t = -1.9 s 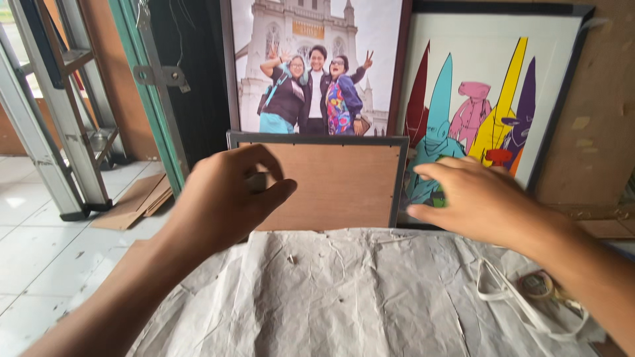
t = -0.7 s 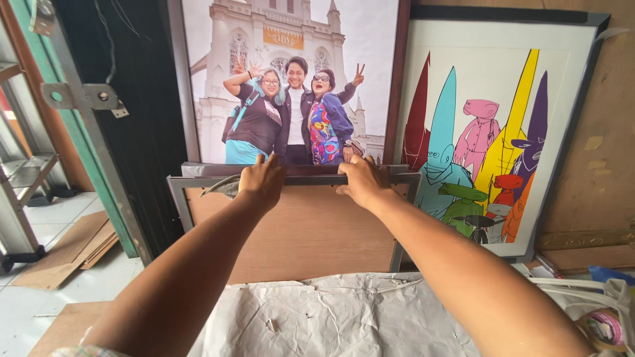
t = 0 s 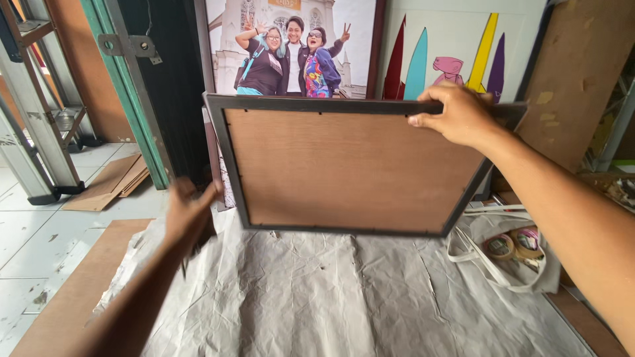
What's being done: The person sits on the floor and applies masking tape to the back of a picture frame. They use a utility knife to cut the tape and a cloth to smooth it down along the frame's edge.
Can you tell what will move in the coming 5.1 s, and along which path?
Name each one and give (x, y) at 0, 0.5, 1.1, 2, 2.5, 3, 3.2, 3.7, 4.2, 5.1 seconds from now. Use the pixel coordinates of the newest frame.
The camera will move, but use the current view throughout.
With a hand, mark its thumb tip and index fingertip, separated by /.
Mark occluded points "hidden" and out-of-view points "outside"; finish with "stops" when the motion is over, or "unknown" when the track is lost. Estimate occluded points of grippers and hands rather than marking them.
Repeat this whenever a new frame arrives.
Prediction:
black picture frame with wooden backing: (352, 167) (355, 265) (331, 283) (335, 270) (337, 253) stops
dark gray cloth: (201, 233) (212, 275) (222, 313) (226, 301) (220, 299) stops
brown tape roll with white and blue core: hidden hidden hidden (575, 269) (575, 269) (575, 269) (575, 269) (572, 264) (585, 276) (316, 276)
left hand: (224, 186)/(195, 190) (257, 290)/(249, 305) (250, 277)/(239, 275) (251, 263)/(241, 267) (289, 279)/(290, 254) (407, 289)/(398, 295) (456, 278)/(455, 274) (516, 273)/(515, 260) (497, 265)/(495, 257) (323, 299)/(324, 296)
right hand: (415, 125)/(418, 111) (379, 195)/(382, 189) (344, 214)/(344, 205) (416, 252)/(427, 249) (397, 272)/(398, 261) (515, 266)/(517, 260) (511, 265)/(525, 266) (556, 267)/(564, 256) (618, 281)/(595, 286) (331, 292)/(320, 287)

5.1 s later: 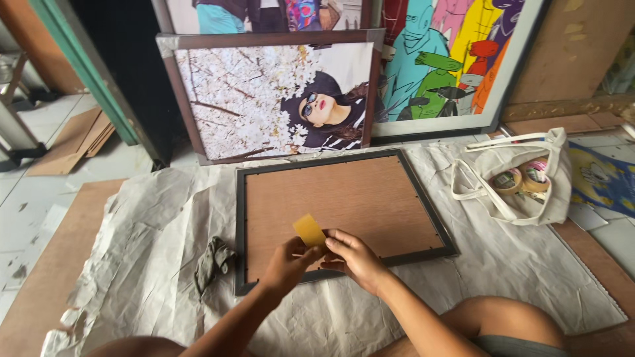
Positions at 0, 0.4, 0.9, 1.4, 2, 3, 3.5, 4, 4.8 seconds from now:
brown tape roll with white and blue core: (310, 231) (326, 222) (346, 222) stops
left hand: (319, 253)/(321, 248) (323, 245)/(331, 228) (445, 230)/(446, 207) (572, 258)/(567, 217) (615, 230)/(616, 192) outside outside/(628, 104) (630, 117)/(594, 124) outside
right hand: (327, 245)/(316, 240) (359, 238)/(351, 234) (482, 216)/(473, 215) outside/(616, 241) outside outside outside outside outside

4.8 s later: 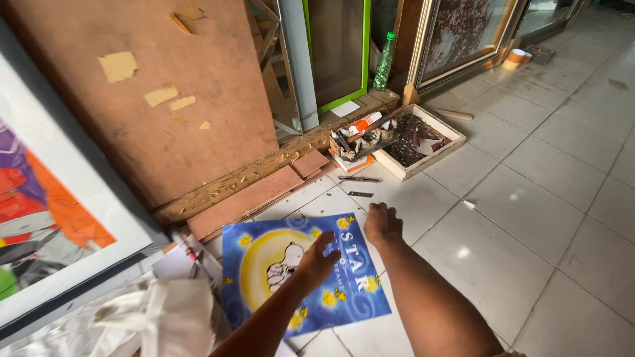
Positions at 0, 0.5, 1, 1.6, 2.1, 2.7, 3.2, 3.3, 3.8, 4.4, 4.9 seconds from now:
utility knife blade: (360, 194) (362, 197) (373, 235) (185, 348) outside outside outside outside hidden outside outside
left hand: (345, 256)/(336, 232) (351, 265)/(348, 241) (351, 257)/(345, 237) (191, 289)/(195, 254) outside outside outside outside outside outside outside
right hand: (371, 217)/(372, 214) (368, 206)/(357, 204) (368, 233)/(378, 228) (262, 190)/(283, 179) outside outside outside outside unknown

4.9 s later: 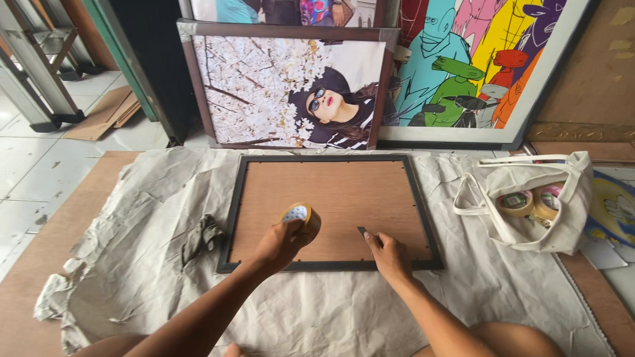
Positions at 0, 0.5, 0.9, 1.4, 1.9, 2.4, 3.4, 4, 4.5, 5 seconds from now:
black picture frame with wooden backing: (329, 210) (329, 210) (334, 207) (361, 204) stops
brown tape roll with white and blue core: (300, 222) (236, 219) (263, 222) (301, 214) (329, 233) (346, 241) (349, 235) (358, 232) (344, 221) (351, 223)
utility knife blade: (364, 234) (358, 221) (409, 219) (385, 232) (354, 282) stops
left hand: (308, 244)/(304, 244) (244, 221)/(237, 225) (260, 224)/(253, 229) (312, 226)/(297, 222) (333, 252)/(337, 240) (341, 256)/(348, 241) (350, 246)/(358, 233) (357, 255)/(365, 239) (347, 226)/(352, 224) (345, 238)/(348, 222)
right hand: (366, 235)/(370, 253) (355, 228)/(359, 230) (404, 223)/(409, 226) (392, 236)/(391, 238) (351, 270)/(349, 271) (351, 251)/(360, 216) (352, 242)/(354, 215) (370, 218)/(350, 229) (356, 228)/(362, 220) (353, 232)/(352, 232)

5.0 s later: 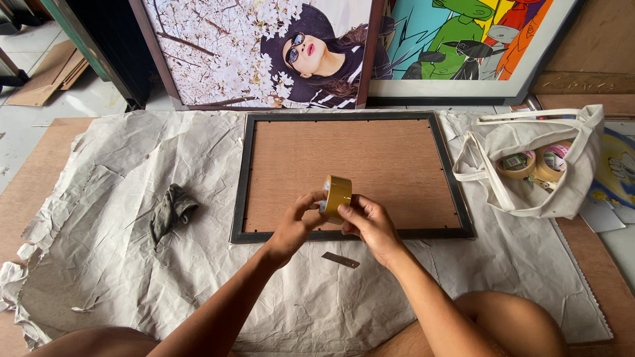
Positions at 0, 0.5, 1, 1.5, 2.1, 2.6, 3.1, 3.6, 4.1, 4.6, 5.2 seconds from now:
brown tape roll with white and blue core: (336, 198) (338, 202) (339, 201) (341, 203) (341, 208) (338, 205) (341, 207) (332, 223) (328, 209) (471, 215) (522, 243)
left hand: (330, 216)/(333, 197) (333, 225)/(336, 220) (336, 223)/(333, 223) (338, 230)/(335, 223) (345, 233)/(342, 225) (336, 223)/(338, 217) (339, 220)/(345, 217) (328, 208)/(322, 228) (346, 232)/(324, 191) (400, 240)/(394, 203) (519, 231)/(504, 202)
right hand: (338, 208)/(337, 208) (338, 213)/(338, 209) (344, 209)/(345, 213) (344, 205)/(350, 217) (352, 199)/(351, 214) (336, 223)/(341, 218) (348, 206)/(352, 219) (341, 211)/(332, 209) (337, 213)/(338, 218) (450, 226)/(479, 197) (493, 247)/(522, 226)

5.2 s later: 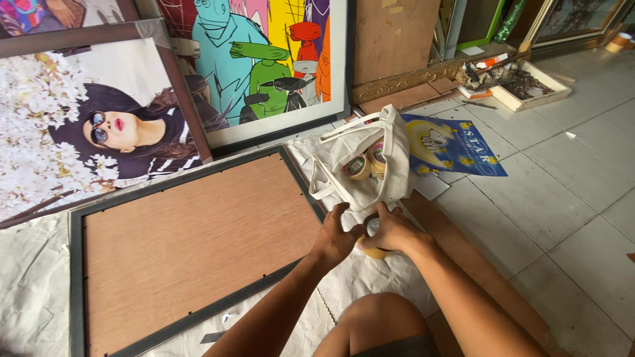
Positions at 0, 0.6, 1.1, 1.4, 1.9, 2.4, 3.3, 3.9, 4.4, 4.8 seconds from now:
brown tape roll with white and blue core: (375, 236) (190, 281) (174, 290) (178, 281) (341, 236) (403, 244) stops
tan tape roll with pink core: (357, 167) (357, 167) (357, 167) (357, 167) (357, 167) (361, 169) (262, 258) (192, 287) (187, 280) (182, 281)
left hand: (365, 229)/(350, 206) (215, 306)/(206, 295) (205, 315)/(195, 298) (207, 303)/(196, 292) (324, 262)/(312, 232) (355, 222)/(347, 201) (232, 276)/(243, 267) (177, 311)/(188, 300) (193, 308)/(171, 284) (174, 306)/(181, 295)
right hand: (357, 249)/(375, 219) (198, 287)/(203, 265) (202, 306)/(205, 286) (210, 295)/(216, 287) (323, 244)/(332, 214) (363, 176)/(362, 177) (245, 237)/(249, 259) (202, 307)/(196, 280) (191, 271)/(182, 280) (193, 296)/(198, 251)

